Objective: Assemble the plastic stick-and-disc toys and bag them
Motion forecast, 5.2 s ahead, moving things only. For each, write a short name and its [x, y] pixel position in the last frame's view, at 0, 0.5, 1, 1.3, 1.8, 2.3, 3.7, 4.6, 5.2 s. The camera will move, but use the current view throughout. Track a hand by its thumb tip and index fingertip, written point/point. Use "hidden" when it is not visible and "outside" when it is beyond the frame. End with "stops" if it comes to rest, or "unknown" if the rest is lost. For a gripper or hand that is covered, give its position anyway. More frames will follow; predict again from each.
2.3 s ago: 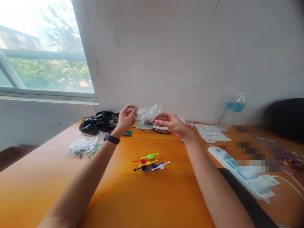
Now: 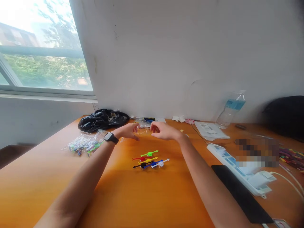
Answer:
green stick-and-disc toy: [150, 153] [149, 144] [159, 116] [154, 122] [152, 125] hidden hidden hidden hidden
red stick-and-disc toy: [143, 159] [143, 159] [143, 159] [143, 159] [143, 159] [143, 159] [156, 122] [156, 121] hidden
left hand: [139, 141]/[139, 131] [141, 139]/[141, 127] [148, 136]/[147, 126] [148, 131]/[149, 123] [147, 130]/[148, 123] [145, 131]/[145, 124] [144, 137]/[145, 130] [148, 136]/[149, 127] [147, 135]/[148, 128]
right hand: [153, 137]/[151, 134] [151, 148]/[150, 146] [161, 112]/[163, 109] [155, 115]/[156, 116] [153, 119]/[156, 119] [152, 120]/[156, 125] [153, 126]/[155, 122] [155, 126]/[155, 119] [155, 124]/[156, 124]

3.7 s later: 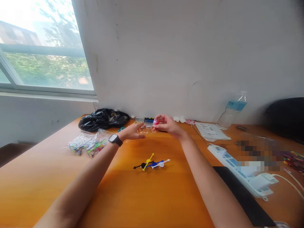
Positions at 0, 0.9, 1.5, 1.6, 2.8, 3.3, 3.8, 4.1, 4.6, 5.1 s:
red stick-and-disc toy: [157, 122] [157, 121] hidden hidden hidden hidden hidden hidden [138, 134] [138, 134]
yellow stick-and-disc toy: [148, 161] [148, 161] [148, 161] [148, 161] [147, 143] [156, 118] [153, 118] [148, 124] [141, 132] [141, 132]
left hand: [145, 137]/[146, 130] [149, 136]/[150, 128] [148, 135]/[149, 128] [148, 135]/[149, 127] [148, 133]/[148, 128] [151, 132]/[151, 127] [152, 132]/[151, 128] [152, 131]/[152, 127] [147, 129]/[147, 125] [148, 129]/[147, 125]
right hand: [155, 126]/[156, 123] [156, 126]/[156, 119] [156, 125]/[156, 124] [157, 123]/[157, 124] [152, 141]/[152, 140] [160, 114]/[159, 116] [156, 115]/[154, 118] [155, 119]/[152, 115] [151, 154]/[149, 149] [150, 168]/[151, 162]

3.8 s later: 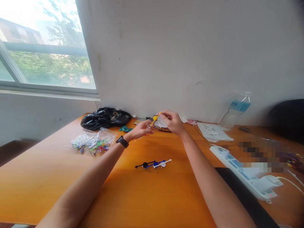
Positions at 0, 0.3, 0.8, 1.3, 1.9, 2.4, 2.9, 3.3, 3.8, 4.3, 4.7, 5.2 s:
small clear zip bag: [148, 127] [148, 127] [145, 128] [145, 128] [145, 128] [148, 129] [149, 129] [149, 129] [150, 128] [151, 128] [149, 127] [150, 134]
yellow stick-and-disc toy: [155, 118] [150, 124] [143, 131] [143, 131] hidden hidden hidden hidden hidden hidden hidden [152, 132]
blue stick-and-disc toy: [156, 164] [156, 164] [156, 164] [155, 162] [153, 140] [160, 116] [157, 121] hidden hidden hidden hidden [153, 128]
black stick-and-disc toy: [145, 165] [145, 165] [145, 165] [143, 159] [148, 132] [170, 110] [165, 116] [164, 112] [160, 123] [154, 127] [154, 131] [154, 137]
left hand: [155, 132]/[153, 127] [154, 131]/[154, 126] [149, 128]/[149, 124] [150, 128]/[150, 124] [150, 130]/[150, 126] [154, 134]/[154, 128] [155, 134]/[155, 128] [153, 133]/[153, 127] [152, 133]/[153, 125] [154, 134]/[155, 125] [155, 130]/[153, 120] [153, 137]/[153, 138]
right hand: [159, 115]/[156, 118] [158, 118]/[155, 115] [154, 153]/[151, 148] [152, 168]/[153, 162] [152, 139]/[150, 139] [163, 113]/[162, 113] [156, 115]/[156, 119] [162, 119]/[162, 118] [164, 122]/[165, 124] [155, 123]/[151, 126] [151, 125]/[150, 117] [156, 125]/[154, 125]

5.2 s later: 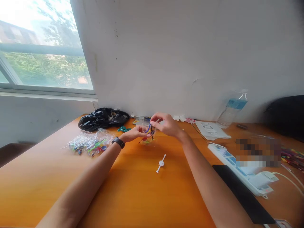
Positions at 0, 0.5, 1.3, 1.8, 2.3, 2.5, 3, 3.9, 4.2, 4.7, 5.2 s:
small clear zip bag: [147, 133] [150, 139] [148, 131] [152, 136] [153, 137] [152, 136] [151, 137] [154, 128] stops
green stick-and-disc toy: [147, 142] [150, 145] hidden hidden hidden hidden [151, 144] [154, 140] [156, 138] hidden hidden
red stick-and-disc toy: hidden hidden hidden hidden hidden hidden hidden [154, 135] [151, 137] [145, 136] [149, 137]
yellow stick-and-disc toy: [149, 132] [150, 139] [147, 133] [151, 137] [151, 138] [150, 138] [151, 137] [151, 135] [149, 137] [142, 134] [147, 137]
blue stick-and-disc toy: [150, 127] [149, 128] [147, 129] [151, 133] [152, 134] [151, 133] [151, 131] [151, 127] stops
black stick-and-disc toy: [151, 137] [152, 143] hidden hidden hidden hidden hidden [158, 133] [156, 134] [151, 134] [155, 135]
white stick-and-disc toy: [161, 163] [161, 163] [157, 160] [161, 116] [159, 130] [154, 133] hidden hidden hidden hidden [155, 130]
left hand: [151, 136]/[150, 137] [152, 141]/[153, 133] [151, 138]/[150, 135] [154, 144]/[156, 140] [154, 145]/[156, 141] [154, 144]/[157, 138] [151, 133]/[151, 129] [147, 118]/[147, 112] [146, 115]/[147, 112] [149, 115]/[148, 113] [148, 116]/[149, 111]
right hand: [153, 124]/[152, 125] [151, 128]/[152, 130] [164, 163]/[160, 158] [165, 116]/[165, 119] [156, 123]/[158, 127] [155, 127]/[160, 131] [158, 131]/[157, 132] [160, 114]/[158, 116] [162, 113]/[162, 113] [160, 112]/[158, 111] [157, 115]/[156, 116]

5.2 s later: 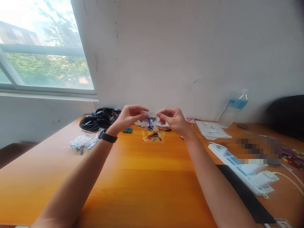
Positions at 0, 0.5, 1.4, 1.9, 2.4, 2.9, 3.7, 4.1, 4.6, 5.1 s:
small clear zip bag: [153, 128] [150, 125] [152, 128] [149, 127] [150, 123] [151, 136] [147, 149] [143, 147] [114, 143] [112, 142]
green stick-and-disc toy: hidden hidden [153, 138] [153, 135] [152, 132] [152, 144] [148, 155] [143, 153] hidden hidden
red stick-and-disc toy: [150, 137] [147, 133] [148, 136] [144, 134] [147, 131] [146, 142] [144, 154] [139, 152] hidden hidden
yellow stick-and-disc toy: [147, 137] [144, 133] [146, 135] [142, 133] [147, 127] [147, 139] [142, 154] [137, 153] hidden hidden
blue stick-and-disc toy: [150, 127] [146, 124] [148, 126] [146, 124] [149, 119] [148, 133] [146, 145] [141, 143] hidden hidden
black stick-and-disc toy: [155, 134] [152, 131] [154, 133] [150, 132] [154, 129] [154, 140] [150, 151] [146, 149] hidden hidden
white stick-and-disc toy: [156, 130] [156, 129] [155, 128] [155, 126] [154, 123] [154, 135] [150, 146] [146, 144] hidden hidden
left hand: [149, 115]/[150, 111] [147, 114]/[147, 111] [146, 114]/[146, 113] [147, 113]/[148, 112] [147, 112]/[146, 110] [149, 125]/[145, 126] [145, 139]/[140, 140] [143, 137]/[148, 135] [122, 133]/[122, 134] [138, 130]/[143, 130]
right hand: [157, 115]/[156, 116] [162, 113]/[158, 115] [165, 114]/[163, 115] [155, 116]/[153, 112] [159, 111]/[155, 112] [152, 124]/[154, 129] [153, 139]/[155, 140] [148, 136]/[150, 137] [152, 135]/[153, 135] [152, 140]/[149, 137]

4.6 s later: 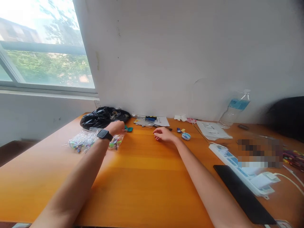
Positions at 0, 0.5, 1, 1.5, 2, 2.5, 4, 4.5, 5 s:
red stick-and-disc toy: hidden hidden hidden hidden hidden hidden [148, 156] [149, 156] [157, 155]
white stick-and-disc toy: hidden hidden hidden hidden hidden hidden [149, 160] [147, 161] [160, 158]
black stick-and-disc toy: hidden hidden hidden hidden hidden hidden [155, 160] [155, 160] [164, 160]
left hand: [123, 132]/[123, 133] [139, 129]/[144, 129] [144, 152]/[144, 157] [139, 152]/[140, 156] [143, 145]/[147, 143] [133, 141]/[132, 143] [123, 120]/[118, 118] [136, 137]/[136, 132] [147, 151]/[147, 152]
right hand: [152, 134]/[153, 134] [152, 140]/[150, 136] [159, 151]/[153, 150] [164, 152]/[160, 153] [159, 151]/[153, 153] [158, 151]/[151, 153] [152, 157]/[150, 145] [147, 164]/[144, 151] [159, 162]/[160, 164]

